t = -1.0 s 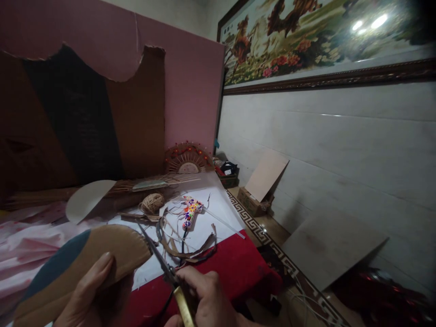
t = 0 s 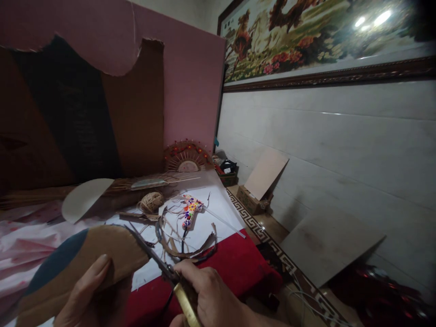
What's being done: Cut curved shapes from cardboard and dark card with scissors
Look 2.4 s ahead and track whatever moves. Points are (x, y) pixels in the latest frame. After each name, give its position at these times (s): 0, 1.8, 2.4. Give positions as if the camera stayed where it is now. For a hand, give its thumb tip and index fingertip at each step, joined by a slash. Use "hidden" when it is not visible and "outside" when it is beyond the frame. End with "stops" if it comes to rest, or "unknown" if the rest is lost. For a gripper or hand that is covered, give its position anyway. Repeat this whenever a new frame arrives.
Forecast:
semicircular cardboard pieces: (82, 267) (106, 232) (140, 232)
gold-handled scissors: (170, 276) (192, 232) (187, 215)
left hand: (111, 260)/(106, 253) (132, 225)/(127, 224) (163, 226)/(159, 237)
right hand: outside/(175, 295) (179, 257)/(191, 237) (169, 231)/(184, 214)

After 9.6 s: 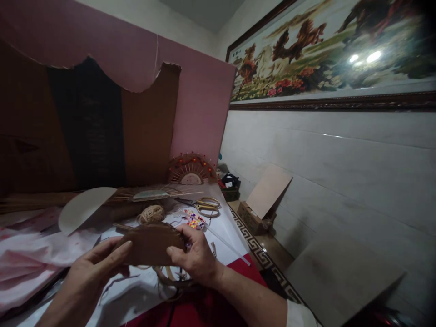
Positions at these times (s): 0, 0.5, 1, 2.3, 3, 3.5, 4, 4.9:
semicircular cardboard pieces: (151, 245) (159, 235) (156, 235) (154, 241) (154, 242) (154, 233) (153, 238) (158, 253)
left hand: (138, 249)/(138, 242) (145, 236)/(146, 239) (143, 238)/(143, 243) (146, 249)/(143, 256) (147, 244)/(149, 245) (145, 244)/(141, 237) (144, 246)/(142, 240) (148, 261)/(148, 266)
right hand: (168, 253)/(170, 245) (174, 239)/(176, 239) (176, 230)/(177, 242) (179, 233)/(175, 240) (179, 229)/(176, 243) (191, 225)/(178, 243) (178, 245)/(183, 253) (173, 260)/(180, 252)

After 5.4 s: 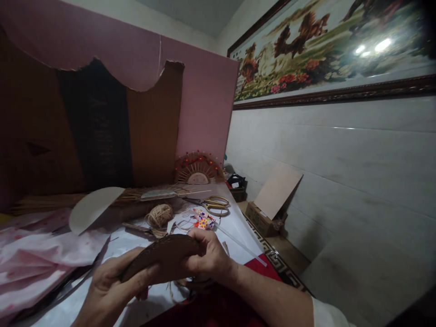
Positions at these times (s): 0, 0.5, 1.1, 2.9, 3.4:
semicircular cardboard pieces: (163, 257) (164, 252) (164, 255) (180, 240) (177, 243)
left hand: (156, 266)/(150, 282) (158, 262)/(155, 272) (161, 255)/(160, 276) (161, 255)/(168, 250) (162, 252)/(161, 235)
right hand: (182, 266)/(189, 252) (184, 256)/(186, 244) (178, 265)/(179, 249) (189, 238)/(180, 245) (189, 241)/(177, 245)

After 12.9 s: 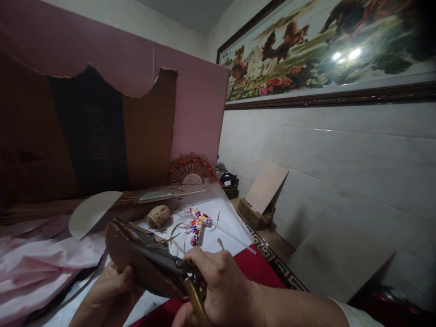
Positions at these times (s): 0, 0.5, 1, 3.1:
gold-handled scissors: (178, 266) (179, 263) (178, 262) (224, 212)
right hand: outside/(184, 275) outside/(181, 270) outside/(182, 270) (226, 221)/(226, 212)

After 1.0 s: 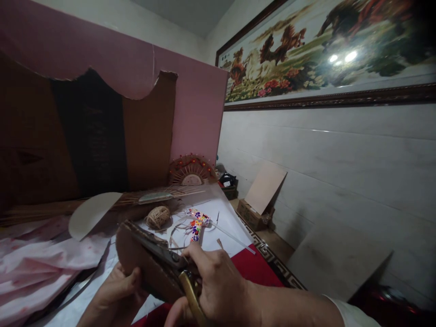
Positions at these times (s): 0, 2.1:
gold-handled scissors: (178, 262) (224, 213)
right hand: outside/(182, 269) (225, 222)/(226, 213)

